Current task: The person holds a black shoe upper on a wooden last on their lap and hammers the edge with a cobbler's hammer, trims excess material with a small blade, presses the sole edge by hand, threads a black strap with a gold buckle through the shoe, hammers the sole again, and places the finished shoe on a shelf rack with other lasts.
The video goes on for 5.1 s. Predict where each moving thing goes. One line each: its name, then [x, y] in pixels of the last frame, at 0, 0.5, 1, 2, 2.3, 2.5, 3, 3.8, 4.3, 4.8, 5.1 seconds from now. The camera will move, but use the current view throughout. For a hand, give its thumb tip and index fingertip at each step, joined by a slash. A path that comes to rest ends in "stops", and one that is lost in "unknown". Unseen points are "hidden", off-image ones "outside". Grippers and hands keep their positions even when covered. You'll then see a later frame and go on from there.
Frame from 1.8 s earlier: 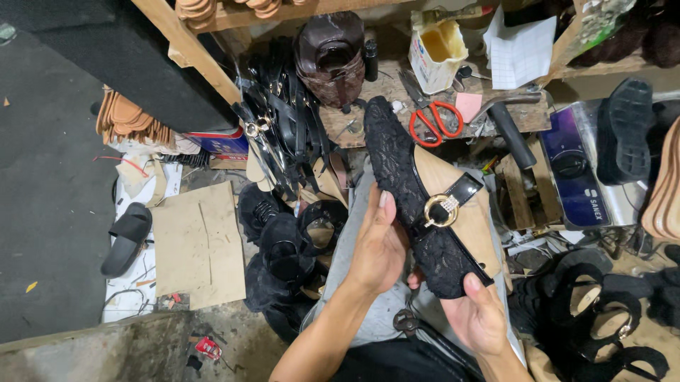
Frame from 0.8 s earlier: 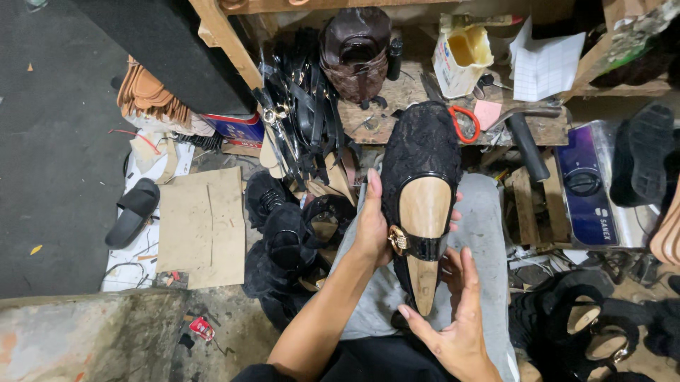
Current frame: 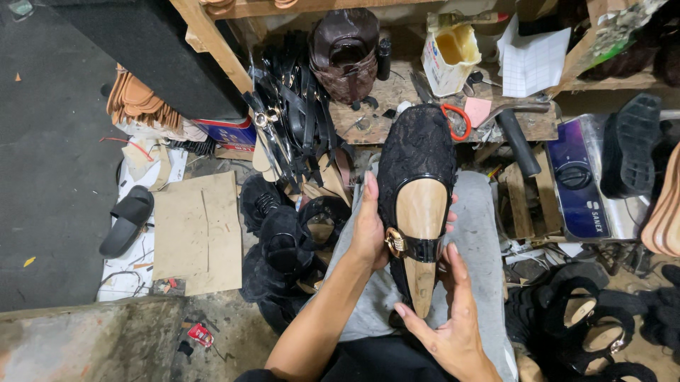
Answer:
black lace shoe with gold buckle on a wooden last: [419, 204] [419, 204] [414, 204] [425, 229] [426, 230] [427, 229] [420, 226] [438, 232] [609, 373] [620, 378] [620, 378]
left hand: [365, 176]/[434, 183] [366, 178]/[431, 183] [363, 179]/[427, 181] [361, 174]/[404, 161] [368, 182]/[398, 165] [377, 184]/[399, 166] [387, 170]/[400, 158] [433, 173]/[466, 179] [399, 203]/[404, 179] [406, 206]/[414, 185] [408, 202]/[416, 180]
right hand: [398, 307]/[453, 245] [400, 302]/[450, 242] [398, 300]/[446, 241] [467, 285]/[425, 272] [451, 284]/[424, 276] [450, 282]/[426, 277] [457, 274]/[427, 255] [480, 308]/[434, 268] outside/[587, 380] outside/[592, 378] [477, 340]/[474, 327]

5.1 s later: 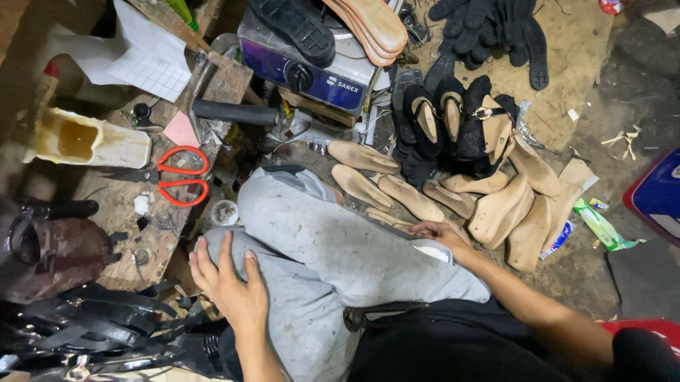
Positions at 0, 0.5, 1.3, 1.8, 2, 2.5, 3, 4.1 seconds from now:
left hand: [250, 254]/[229, 236] [244, 245]/[223, 228] [240, 254]/[217, 238] [271, 277]/[258, 264] [364, 298]/[354, 293] [397, 276]/[393, 268] [322, 282]/[303, 266] [284, 262]/[241, 259]
right hand: [413, 227]/[403, 221] [316, 244]/[293, 221] [302, 272]/[279, 262] [305, 264]/[282, 252] [308, 246]/[288, 234] [315, 229]/[296, 216] [304, 235]/[274, 215] [283, 237]/[259, 224]

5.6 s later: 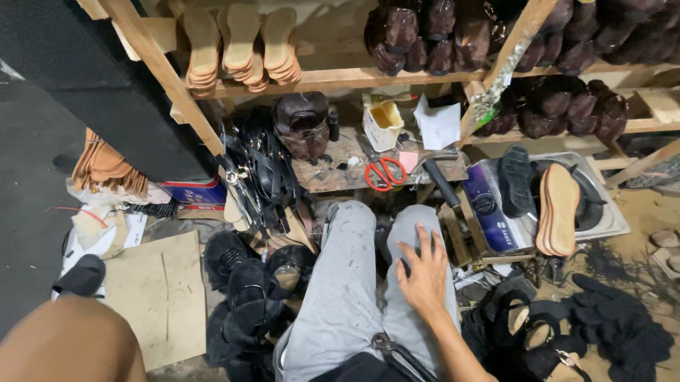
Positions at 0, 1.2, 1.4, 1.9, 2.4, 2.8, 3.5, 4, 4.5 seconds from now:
stack of tan insoles with orange edges: [558, 209] [558, 209] [558, 209] [558, 209] [557, 202] [561, 199] [377, 230] [353, 102] [326, 52]
left hand: [279, 295]/[240, 251] [328, 179]/[304, 113] [312, 190]/[290, 130] [333, 183]/[324, 144] [358, 258]/[353, 228] [362, 256]/[357, 226] [368, 196]/[333, 171] [370, 234]/[362, 207] [367, 230]/[361, 209]
right hand: [399, 262]/[401, 244] [397, 258]/[395, 245] [396, 259]/[394, 246] [395, 257]/[394, 241] [527, 219]/[580, 203] [536, 216]/[578, 193] [385, 284]/[394, 234] [362, 152]/[376, 110] [337, 116]/[341, 96]

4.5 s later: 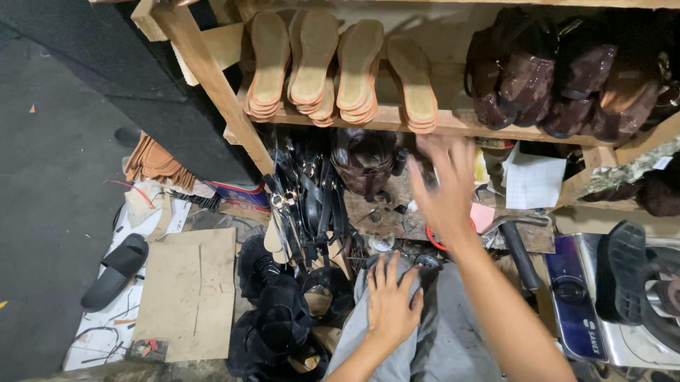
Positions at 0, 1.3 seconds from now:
left hand: [418, 294]/[414, 267] [376, 78]/[359, 48]
right hand: [413, 169]/[423, 147] [441, 291]/[439, 280]

